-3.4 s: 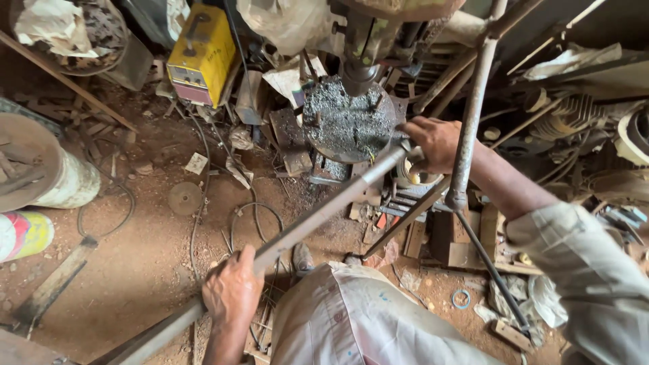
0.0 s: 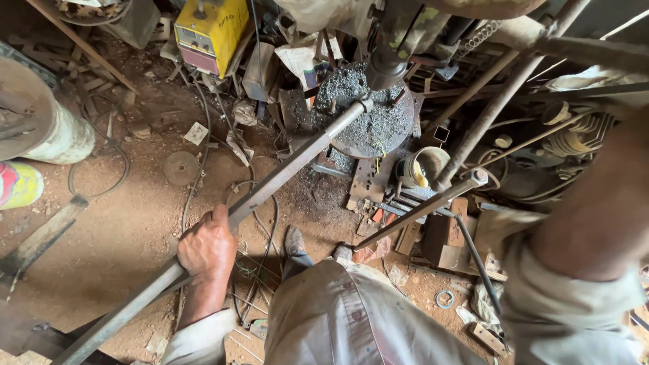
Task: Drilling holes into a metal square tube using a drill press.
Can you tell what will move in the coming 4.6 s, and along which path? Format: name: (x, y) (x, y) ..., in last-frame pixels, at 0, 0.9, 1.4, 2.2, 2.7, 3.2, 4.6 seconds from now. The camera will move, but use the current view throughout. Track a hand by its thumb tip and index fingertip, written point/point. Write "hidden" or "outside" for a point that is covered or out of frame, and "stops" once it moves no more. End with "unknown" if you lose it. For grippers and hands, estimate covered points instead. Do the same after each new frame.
spoked drill press feed handle: (540, 45) (537, 42) (536, 52) (549, 47) (527, 49) hidden (536, 56)
right hand: outside/(641, 197) outside/(603, 154) outside/(584, 199) (617, 217)/(609, 206) (609, 248)/(569, 226) unknown

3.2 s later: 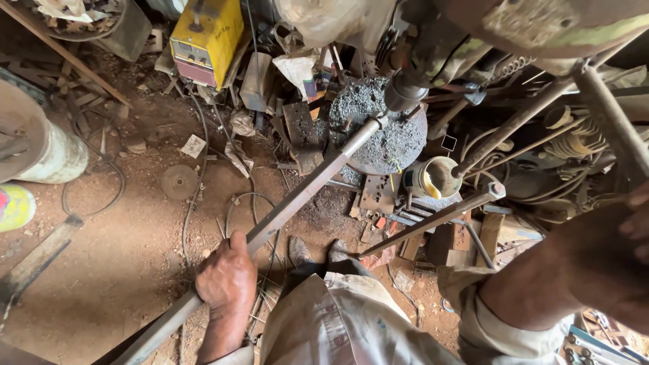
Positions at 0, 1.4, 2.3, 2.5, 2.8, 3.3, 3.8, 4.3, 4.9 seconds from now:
spoked drill press feed handle: hidden (590, 71) (595, 74) (600, 75) (607, 73) (611, 71) (619, 73) (611, 70) (617, 79)
left hand: (242, 239)/(236, 252) (250, 251)/(240, 255) (248, 252)/(241, 257) (251, 252)/(242, 255) (248, 247)/(241, 256) (251, 247)/(242, 255) (249, 245)/(241, 254) (252, 246)/(240, 252) (257, 248)/(247, 244)

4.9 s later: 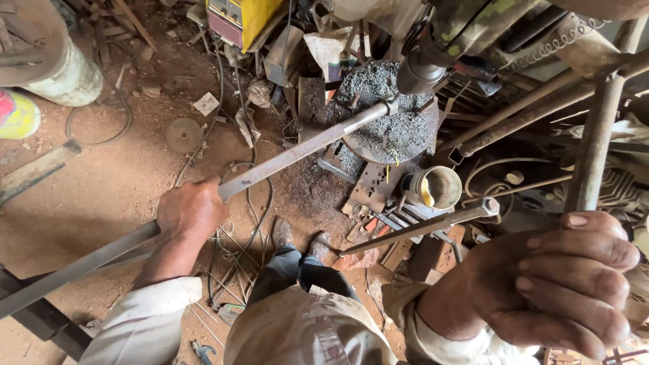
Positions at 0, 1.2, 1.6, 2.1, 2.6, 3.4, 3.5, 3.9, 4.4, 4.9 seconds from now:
long steel bar with a nut end: (235, 186) (236, 174) (237, 170) stops
spoked drill press feed handle: (609, 79) (586, 166) (566, 224) (511, 219) (507, 202) (563, 209) (564, 208) (559, 213) (548, 226) (545, 220)
left hand: (224, 200)/(215, 192) (222, 190)/(215, 184) (224, 191)/(216, 179) stops
right hand: (566, 345)/(545, 290) (553, 293)/(515, 279) (565, 300)/(527, 273) (576, 295)/(542, 257) (569, 277)/(546, 238) (547, 288)/(542, 234) (545, 288)/(540, 236) (539, 293)/(525, 245) (523, 306)/(502, 262) (511, 300)/(489, 258)

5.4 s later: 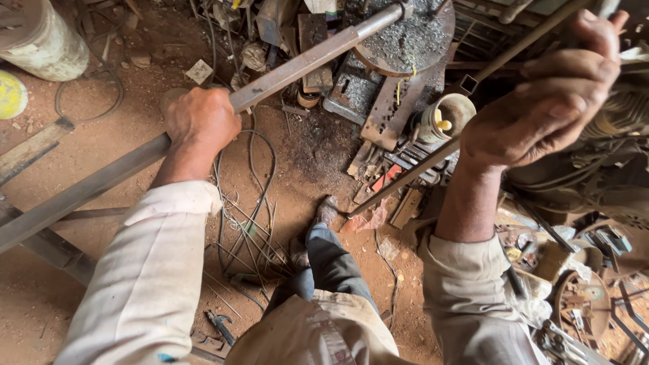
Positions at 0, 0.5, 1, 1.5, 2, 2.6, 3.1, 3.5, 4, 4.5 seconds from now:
spoked drill press feed handle: (605, 7) (565, 21) (507, 50) (574, 37) (563, 35) (553, 38) (545, 39) (537, 37) (534, 42) (527, 44)
right hand: (569, 108)/(528, 87) outside outside/(533, 19) (531, 11)/(534, 15) (531, 12)/(558, 10) (528, 13)/(551, 13) (521, 18)/(555, 17) (518, 25)/(562, 13) (511, 29)/(565, 17) (502, 41)/(567, 24)

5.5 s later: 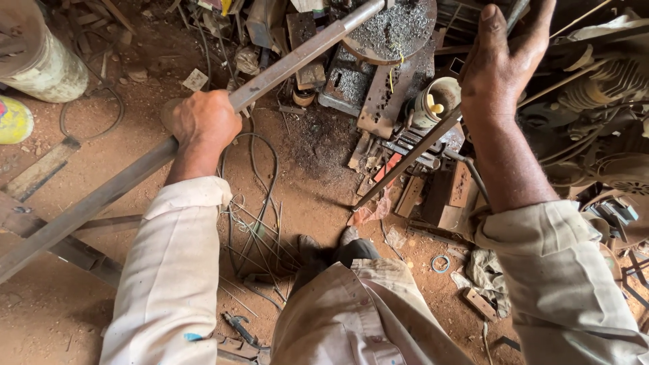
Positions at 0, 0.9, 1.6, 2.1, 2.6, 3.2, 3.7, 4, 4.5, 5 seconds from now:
long steel bar with a nut end: (244, 95) (240, 96) (240, 97) (182, 154) (186, 155) (244, 99) (246, 102) (246, 104) stops
spoked drill press feed handle: (517, 14) (513, 14) (505, 15) hidden hidden outside (526, 6) (527, 10) (522, 10) (518, 12)
left hand: (232, 118)/(223, 112) (231, 118)/(221, 112) (231, 119)/(220, 114) (239, 118)/(237, 114) (243, 117)/(240, 115) (230, 114)/(224, 119) (229, 112)/(223, 116) (231, 116)/(224, 123) stops
right hand: (492, 16)/outside (486, 19)/outside (477, 15)/outside unknown

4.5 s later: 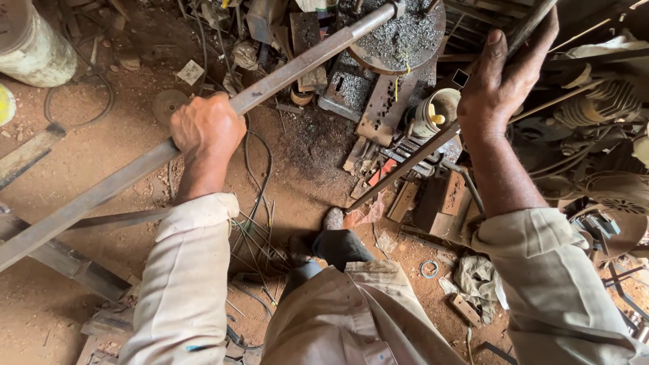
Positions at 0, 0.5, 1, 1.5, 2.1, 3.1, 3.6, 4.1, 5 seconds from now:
long steel bar with a nut end: (244, 101) (242, 103) (241, 102) (241, 103) (240, 106) (240, 108) (240, 108) (244, 110) (241, 121)
spoked drill press feed handle: (530, 24) (527, 25) (521, 30) (520, 33) (518, 36) (516, 37) (515, 40) (510, 50) (516, 61)
left hand: (230, 114)/(222, 115) (229, 117)/(218, 119) (230, 114)/(219, 112) (229, 116)/(217, 114) (229, 118)/(218, 115) (231, 123)/(218, 113) (232, 123)/(216, 113) (238, 122)/(224, 111) (239, 136)/(224, 125)
right hand: (497, 39)/(550, 11) (496, 32)/(550, 4) (494, 34)/(548, 15) (493, 37)/(553, 11) (492, 38)/(550, 24) (492, 39)/(550, 24) (489, 47)/(548, 34) (488, 58)/(546, 44) (493, 62)/(524, 49)

